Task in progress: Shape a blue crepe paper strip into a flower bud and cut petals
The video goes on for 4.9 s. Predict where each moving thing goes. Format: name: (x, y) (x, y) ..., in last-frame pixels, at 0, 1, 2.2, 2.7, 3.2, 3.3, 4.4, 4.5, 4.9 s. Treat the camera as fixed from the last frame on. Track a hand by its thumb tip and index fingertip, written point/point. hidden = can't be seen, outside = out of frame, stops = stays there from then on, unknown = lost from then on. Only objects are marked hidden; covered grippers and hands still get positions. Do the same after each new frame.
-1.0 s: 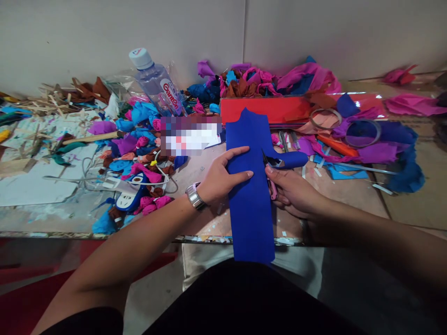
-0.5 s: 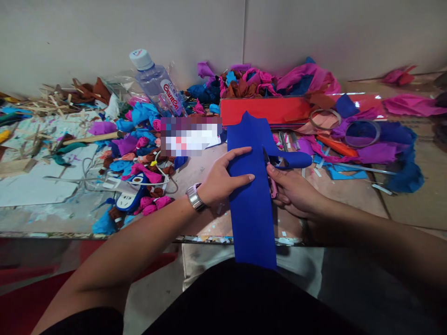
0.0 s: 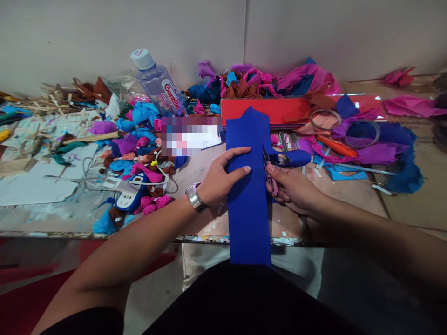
blue crepe paper strip: (249, 187) (247, 191) (250, 189) (249, 194) stops
left hand: (252, 168)/(250, 150) (252, 168)/(248, 148) (257, 169)/(248, 146) (258, 175)/(251, 146) (258, 176)/(252, 147) (258, 176)/(252, 146) (260, 179)/(253, 147) (260, 179)/(253, 147) (258, 175)/(249, 144)

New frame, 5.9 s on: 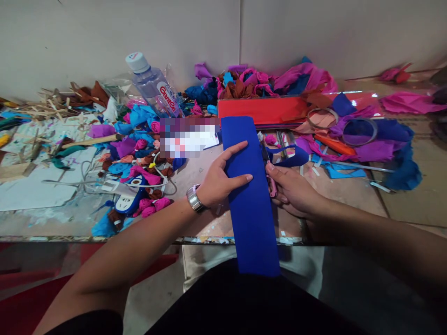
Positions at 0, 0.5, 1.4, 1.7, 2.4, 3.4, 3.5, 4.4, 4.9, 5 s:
left hand: (256, 177)/(247, 144) (252, 169)/(246, 145) (251, 166)/(248, 151) (251, 167)/(247, 147) (248, 163)/(244, 146) (248, 164)/(245, 147) (248, 164)/(245, 147) (251, 171)/(246, 147) stops

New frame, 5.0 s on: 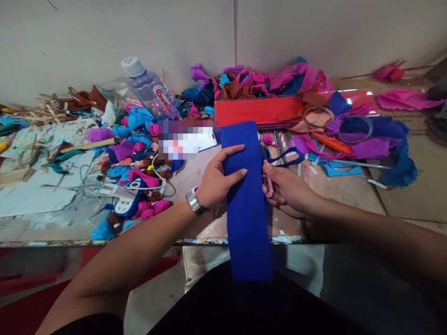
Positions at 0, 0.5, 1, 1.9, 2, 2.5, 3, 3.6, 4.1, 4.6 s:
left hand: (249, 172)/(242, 148) (244, 166)/(237, 143) (245, 168)/(238, 144) (244, 162)/(240, 147) (246, 165)/(241, 148) (250, 171)/(248, 154) (250, 171)/(247, 153) (251, 172)/(247, 154) (250, 173)/(247, 154) (252, 172)/(251, 157)

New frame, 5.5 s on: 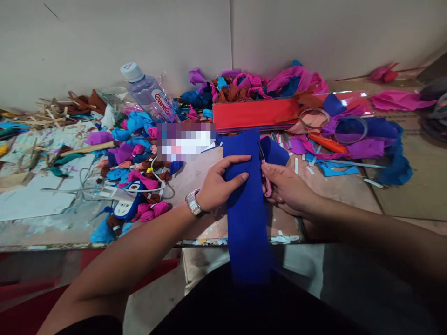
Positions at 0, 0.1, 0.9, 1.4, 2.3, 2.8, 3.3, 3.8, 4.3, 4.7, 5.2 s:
left hand: (249, 175)/(249, 159) (249, 175)/(249, 159) (248, 172)/(246, 155) (248, 173)/(247, 157) (248, 172)/(246, 156) (246, 170)/(243, 154) (246, 171)/(245, 155) (247, 171)/(245, 155) (248, 172)/(247, 158) (247, 172)/(247, 157) (245, 169)/(240, 147)

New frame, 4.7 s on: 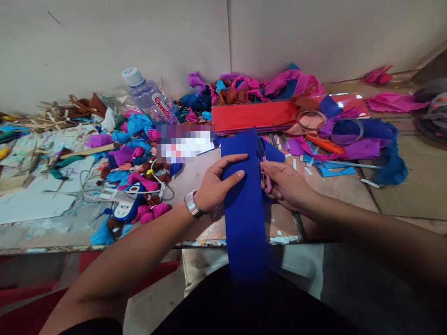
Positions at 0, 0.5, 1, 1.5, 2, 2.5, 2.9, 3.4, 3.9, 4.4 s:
left hand: (246, 173)/(246, 158) (244, 170)/(238, 148) (244, 171)/(238, 147) (243, 171)/(238, 145) (245, 175)/(241, 146) (243, 175)/(239, 142) (244, 177)/(241, 143) (243, 173)/(238, 143) stops
right hand: (261, 162)/(263, 179) (259, 161)/(261, 184) (258, 163)/(262, 186) (256, 165)/(265, 187) (257, 164)/(265, 186) (257, 165)/(263, 185) (256, 165)/(254, 179) (257, 166)/(258, 181) (258, 164)/(254, 175) (259, 164)/(255, 176)

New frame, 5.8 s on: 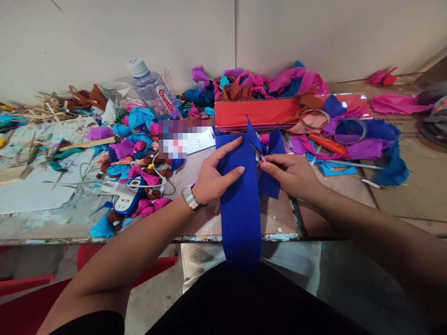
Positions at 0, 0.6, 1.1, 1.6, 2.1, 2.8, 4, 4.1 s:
right hand: (259, 165)/(255, 167) (260, 165)/(256, 169) (260, 165)/(257, 166) (261, 164)/(257, 166) (268, 155)/(259, 168) (266, 155)/(266, 172) (266, 154)/(262, 169) (266, 155)/(263, 169)

